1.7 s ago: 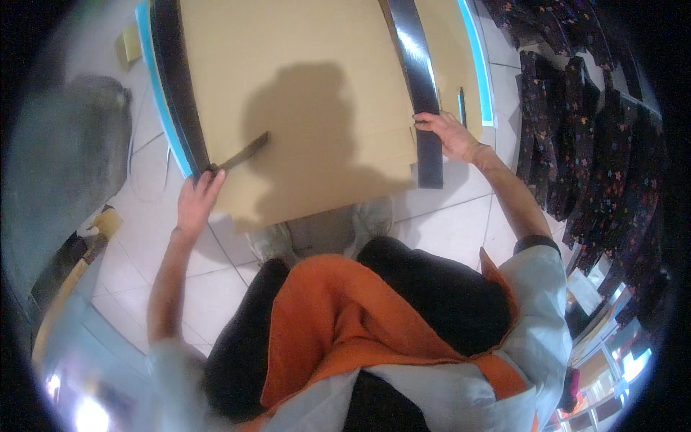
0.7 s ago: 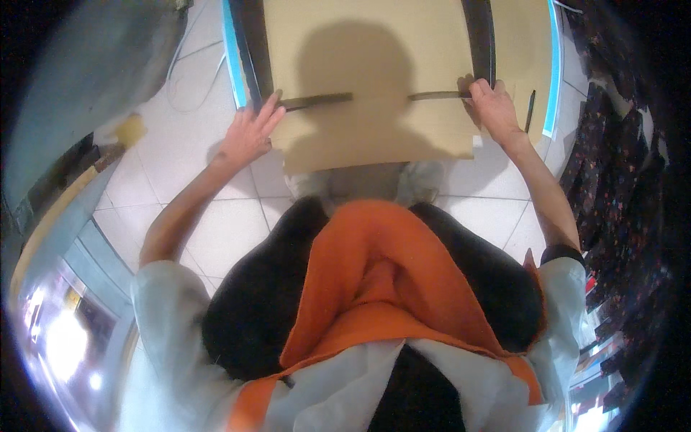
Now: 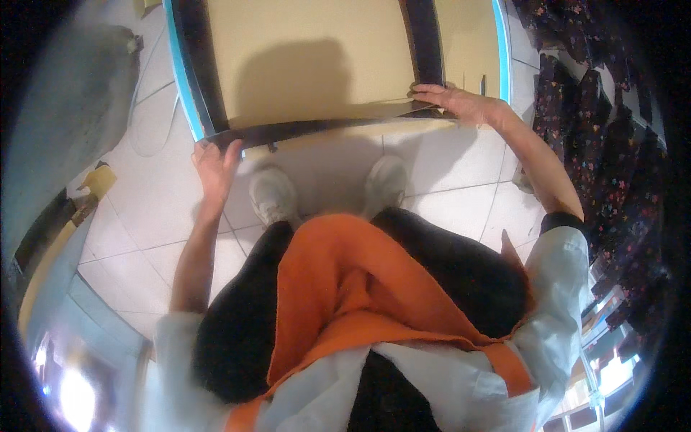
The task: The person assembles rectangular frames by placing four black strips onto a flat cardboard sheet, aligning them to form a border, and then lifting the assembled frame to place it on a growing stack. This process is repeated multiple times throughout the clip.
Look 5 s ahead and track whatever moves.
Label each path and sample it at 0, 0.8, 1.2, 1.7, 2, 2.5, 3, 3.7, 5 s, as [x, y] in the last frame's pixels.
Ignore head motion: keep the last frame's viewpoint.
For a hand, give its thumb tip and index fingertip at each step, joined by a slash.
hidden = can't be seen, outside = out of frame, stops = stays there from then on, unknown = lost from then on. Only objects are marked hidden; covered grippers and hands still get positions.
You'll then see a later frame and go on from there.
cardboard tray with black floral sides: [311, 38] [322, 23] [323, 13] [322, 12] [319, 12] [320, 16] [325, 16] [330, 9] [324, 15]
left hand: [238, 143]/[227, 143] [234, 116]/[204, 96] [230, 98]/[201, 86] [237, 94]/[209, 73] [238, 97]/[234, 72] [285, 124]/[293, 96] [306, 118]/[300, 105] [252, 126]/[237, 107] [329, 124]/[313, 113]
right hand: [446, 114]/[413, 95] [416, 118]/[417, 104] [431, 87]/[427, 91] [424, 86]/[452, 63] [420, 87]/[443, 60] [420, 77]/[437, 51] [385, 113]/[386, 91] [409, 117]/[417, 95] [470, 84]/[466, 75]

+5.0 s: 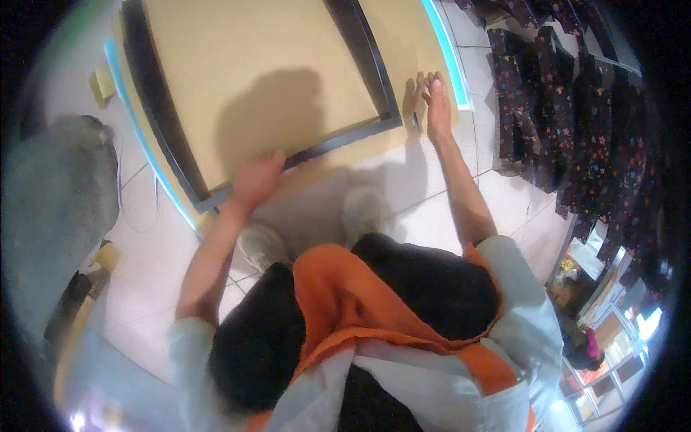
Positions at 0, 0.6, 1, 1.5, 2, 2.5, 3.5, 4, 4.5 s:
cardboard tray with black floral sides: [259, 70] [253, 66] [247, 67] [266, 105] [267, 111] [276, 116] [272, 124] stops
left hand: [292, 172]/[276, 165] [281, 174]/[265, 162] [225, 199]/[214, 186] [220, 217]/[211, 195] [164, 89]/[160, 79] [168, 86]/[161, 73] [170, 72]/[166, 85] [170, 68]/[156, 84] [172, 73]/[154, 77]
right hand: [416, 90]/[412, 81] [360, 143]/[353, 123] [368, 145]/[366, 125] [388, 148]/[385, 119] [341, 10]/outside [350, 17]/outside [337, 9]/[344, 16] [339, 11]/outside [338, 10]/outside

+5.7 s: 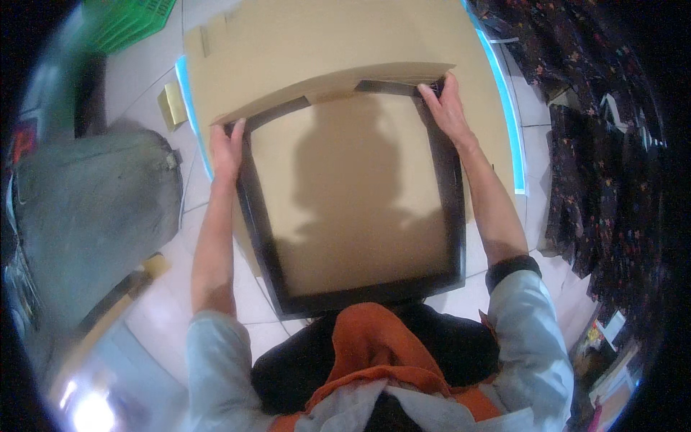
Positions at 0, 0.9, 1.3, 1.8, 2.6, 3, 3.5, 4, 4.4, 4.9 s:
cardboard tray with black floral sides: [348, 192] [351, 192] [349, 200] [349, 200] [352, 196] [349, 194] [351, 182] outside hidden hidden
left hand: [241, 122]/[230, 117] [238, 127]/[232, 123] [248, 155]/[243, 137] [284, 135]/[301, 107] [246, 124]/[253, 111] [243, 131]/[233, 105] [282, 282]/[283, 273] [104, 188]/[132, 123] [252, 173]/[265, 149] [233, 196]/[225, 191]
right hand: [421, 86]/[440, 71] [423, 87]/[435, 78] [437, 96]/[424, 79] [435, 119]/[423, 80] [427, 93]/[419, 83] [415, 94]/[415, 68] [451, 259]/[453, 238] [603, 221]/[602, 174] unknown

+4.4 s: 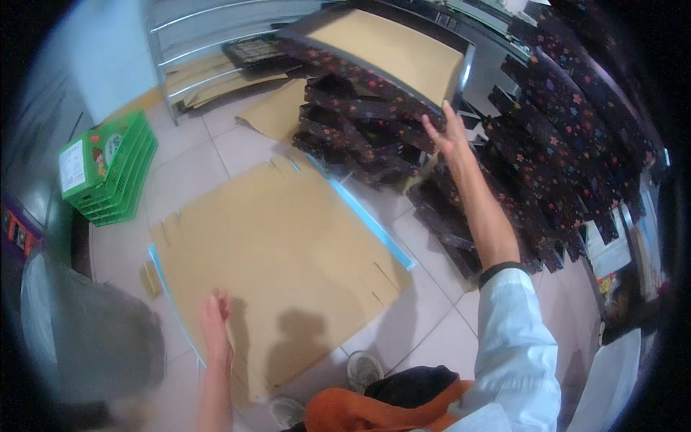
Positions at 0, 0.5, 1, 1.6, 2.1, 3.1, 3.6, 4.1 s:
cardboard tray with black floral sides: [383, 59] [408, 81] hidden hidden hidden hidden hidden hidden
slotted cardboard sheet with black flaps: [275, 265] [275, 265] [263, 270] [259, 272] [267, 272] [264, 292] [255, 298] [248, 305]
left hand: [211, 299]/[217, 291] [204, 345]/[198, 345] [216, 334]/[208, 338] [200, 342]/[197, 349] [208, 336]/[204, 331] [216, 336]/[205, 337] [205, 338]/[198, 345] [200, 357]/[187, 355]
right hand: [443, 103]/[449, 108] [412, 194]/[412, 194] [377, 235]/[382, 235] [366, 238]/[370, 238] [368, 235]/[374, 231] [355, 259]/[346, 267] [342, 260]/[336, 273] [325, 282]/[329, 269]

